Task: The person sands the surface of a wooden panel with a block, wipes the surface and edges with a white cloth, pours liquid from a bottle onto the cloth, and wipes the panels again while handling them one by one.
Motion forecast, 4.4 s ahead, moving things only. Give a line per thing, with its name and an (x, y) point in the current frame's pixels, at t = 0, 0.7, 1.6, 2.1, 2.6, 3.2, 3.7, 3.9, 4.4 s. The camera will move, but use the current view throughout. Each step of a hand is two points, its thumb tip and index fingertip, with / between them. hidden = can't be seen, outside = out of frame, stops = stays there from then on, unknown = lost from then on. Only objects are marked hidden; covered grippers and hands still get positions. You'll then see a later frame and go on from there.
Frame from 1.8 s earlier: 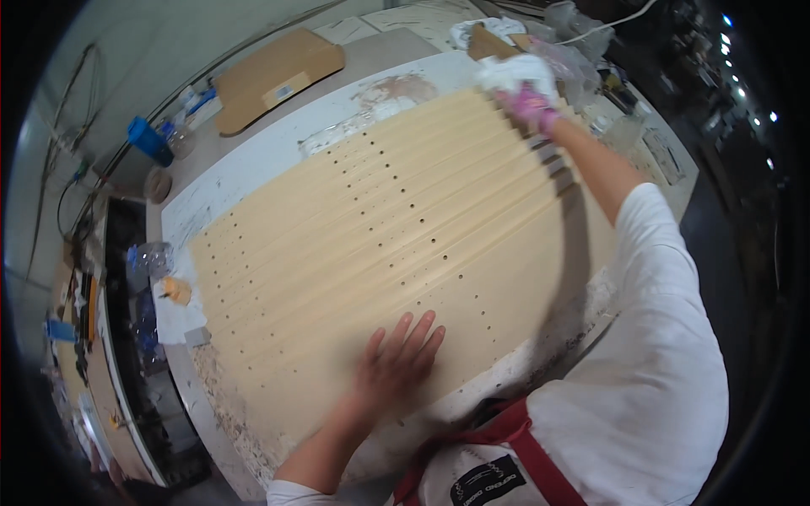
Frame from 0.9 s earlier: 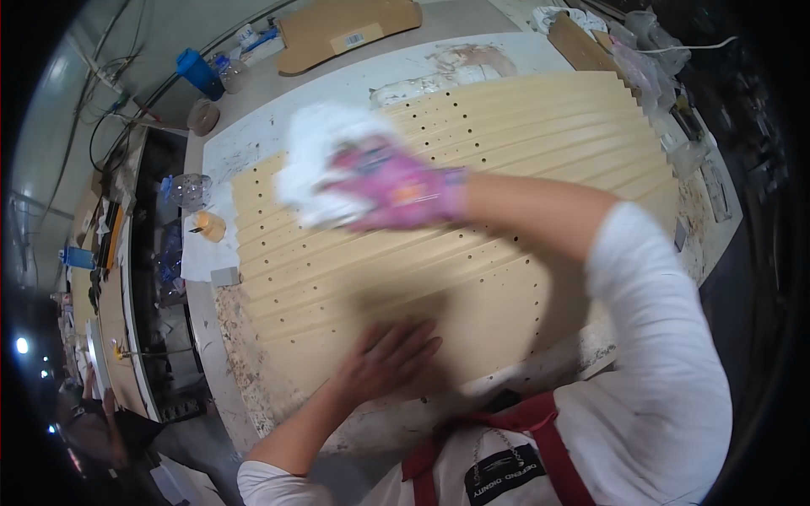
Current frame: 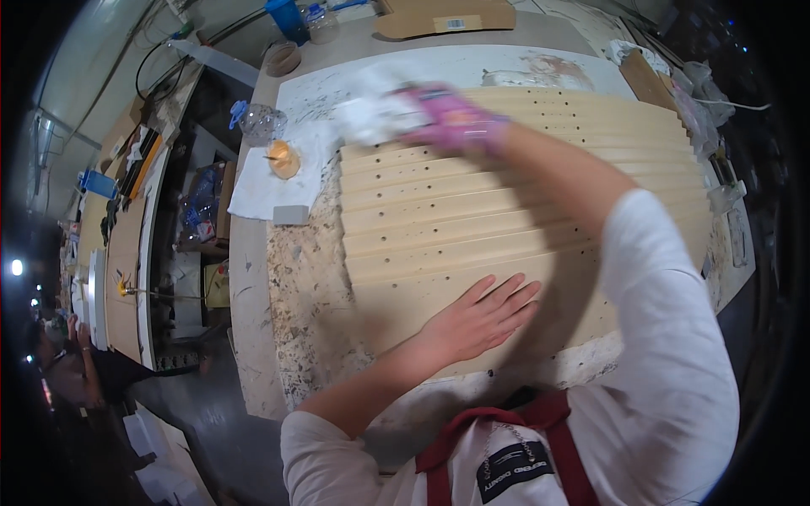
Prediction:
white wiping cloth: (377, 111) (424, 116) (655, 142) (428, 161) (394, 165) (626, 162) (552, 177) (621, 172) (442, 186)
left hand: (504, 330)/(529, 302) (501, 329)/(524, 300) (501, 328)/(525, 301) (496, 325)/(519, 302) (492, 323)/(512, 301) (497, 322)/(519, 300) stops
right hand: (403, 139)/(395, 99) (455, 163)/(441, 123) (632, 172)/(629, 151) (459, 225)/(440, 179) (404, 255)/(390, 202) (623, 210)/(628, 188) (569, 233)/(562, 201) (618, 226)/(615, 193) (475, 233)/(458, 210)

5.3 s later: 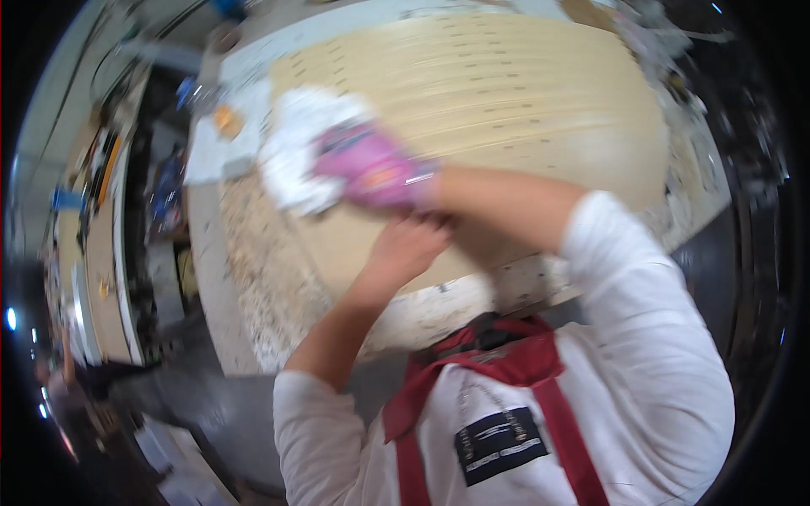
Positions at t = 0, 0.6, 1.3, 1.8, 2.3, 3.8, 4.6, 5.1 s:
white wiping cloth: (308, 145) (615, 87) (234, 152) (256, 148) (443, 64) (663, 160) (692, 156) (690, 144)
left hand: (441, 239)/(453, 212) (442, 227)/(461, 201) (435, 236)/(450, 208) (431, 237)/(440, 215) (431, 227)/(445, 205) (470, 205)/(475, 172) (428, 43)/(412, 14) (430, 24)/(413, 33)
right hand: (343, 184)/(327, 175) (614, 120)/(611, 98) (263, 176)/(261, 161) (293, 184)/(274, 171) (474, 114)/(458, 91) (662, 187)/(668, 167) (682, 176)/(694, 163) (682, 154)/(688, 141)

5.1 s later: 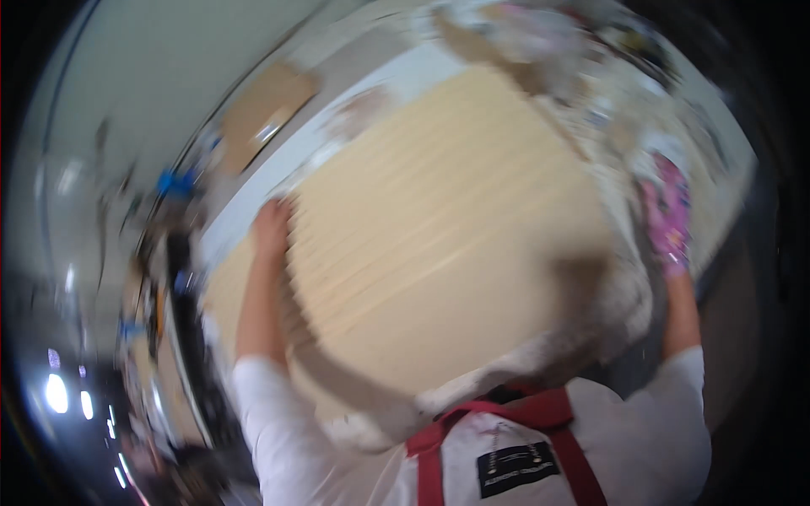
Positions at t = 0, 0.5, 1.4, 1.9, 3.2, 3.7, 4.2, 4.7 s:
stack of light wooden panels: (424, 240) (400, 264) (441, 339) (443, 347) (432, 327) (429, 247) (461, 207) (486, 233)
plastic-wrapped white block: hidden (268, 205) (268, 205) (314, 189) (435, 82) stops
left hand: (285, 200)/(285, 206) (295, 193)/(297, 220) (345, 332)/(336, 315) (338, 331)/(330, 313) (387, 426)/(379, 414) (338, 365)/(350, 365) (323, 300)/(337, 312) (310, 247)/(323, 239)
right hand: (646, 184)/(652, 155) (414, 107)/(419, 91) (398, 190)/(370, 140) (330, 202)/(304, 157) (475, 180)/(464, 171) (520, 206)/(513, 193) (557, 249)/(552, 228) (566, 293)/(565, 265)

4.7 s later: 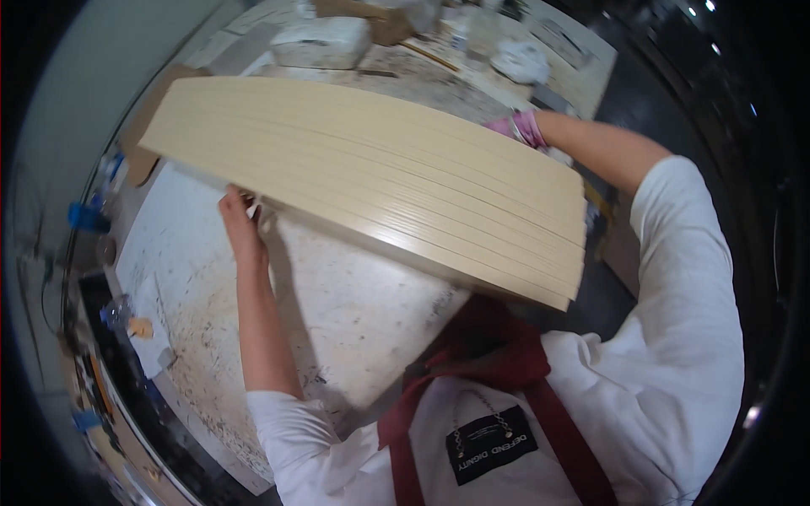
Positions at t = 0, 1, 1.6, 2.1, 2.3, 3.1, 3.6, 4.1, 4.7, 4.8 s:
stack of light wooden panels: (386, 177) (251, 322) (226, 313) (220, 261) (233, 254) (383, 289) (412, 279) (376, 290) (354, 298) (353, 294)
plastic-wrapped white block: (321, 43) (321, 43) (321, 43) (321, 43) (321, 43) (321, 43) (315, 45) (321, 53) (238, 183) (235, 181)
left hand: (232, 187)/(241, 186) (191, 374)/(204, 338) (153, 314)/(183, 319) (170, 244)/(194, 250) (173, 239)/(200, 242) (366, 142)/(390, 162) (326, 207)/(322, 218) (307, 208)/(287, 213) (306, 193)/(284, 212) (304, 191)/(281, 212)
right hand: (479, 160)/(468, 148) (375, 398)/(361, 349) (371, 377)/(329, 373) (206, 67)/(207, 84) (220, 65)/(216, 81) (564, 97)/(544, 96) (328, 51)/(319, 11) (321, 56)/(316, 20) (262, 177)/(212, 174) (259, 178)/(211, 175)

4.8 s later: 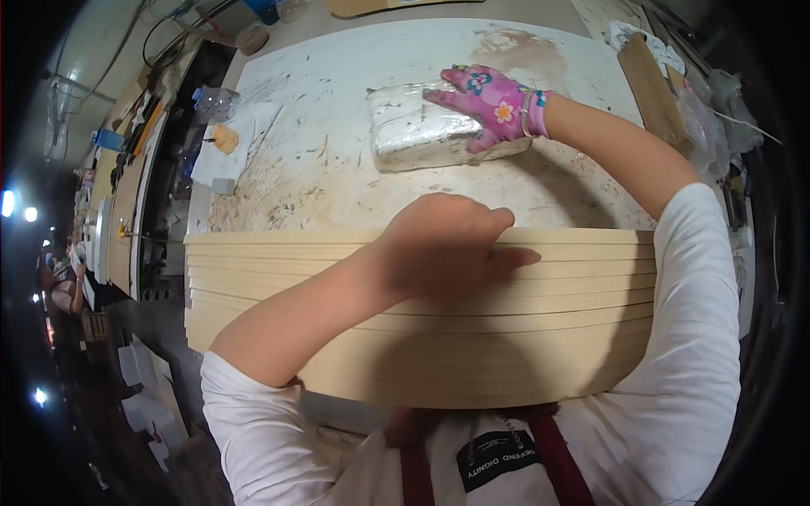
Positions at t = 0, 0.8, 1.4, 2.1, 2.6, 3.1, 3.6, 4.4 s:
stack of light wooden panels: (437, 316) (454, 261) (420, 264) (469, 280) (474, 243) (453, 226) (439, 225) (470, 223)
plastic-wrapped white block: (445, 124) (455, 92) stops
left hand: (520, 258)/(477, 240) (374, 174)/(333, 175) (177, 212)/(192, 206) (208, 307)/(224, 292) (205, 264)/(227, 251) (230, 268)/(247, 259) (221, 265)/(247, 257) (221, 260)/(247, 250)
right hand: (470, 147)/(429, 94) (582, 177)/(613, 174) (705, 177)/(696, 163) (657, 339)/(658, 328) (666, 305)/(663, 294) (655, 318)/(660, 309) (692, 283)/(687, 269) (672, 274)/(665, 267)

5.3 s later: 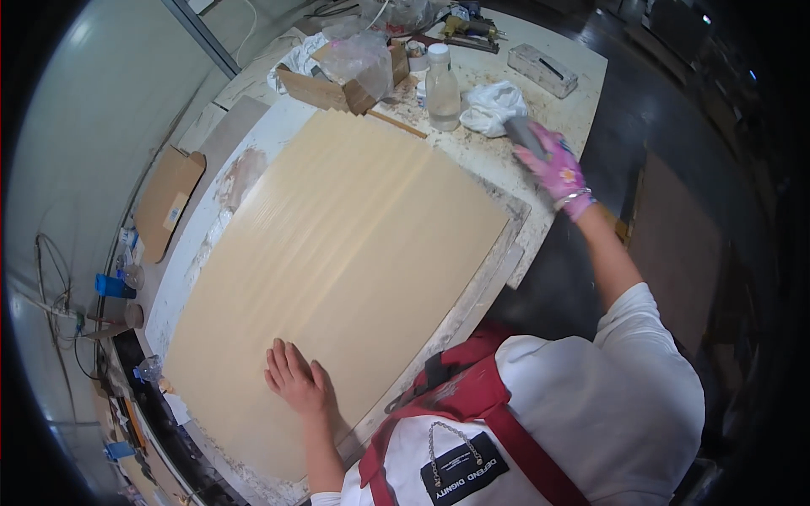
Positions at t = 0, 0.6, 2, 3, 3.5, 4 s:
dark gray sanding block: (524, 137) (369, 152) (271, 301) (305, 111) (230, 199) (279, 161)
left hand: (311, 363)/(286, 344) (319, 355)/(270, 345) (293, 384)/(256, 372) (295, 386)/(259, 372) (329, 414)/(319, 400) (336, 401)/(327, 388)
right hand: (518, 152)/(532, 124) (369, 181)/(360, 149) (295, 267)/(276, 253) (301, 131)/(298, 108) (248, 217)/(232, 194) (280, 176)/(280, 158)

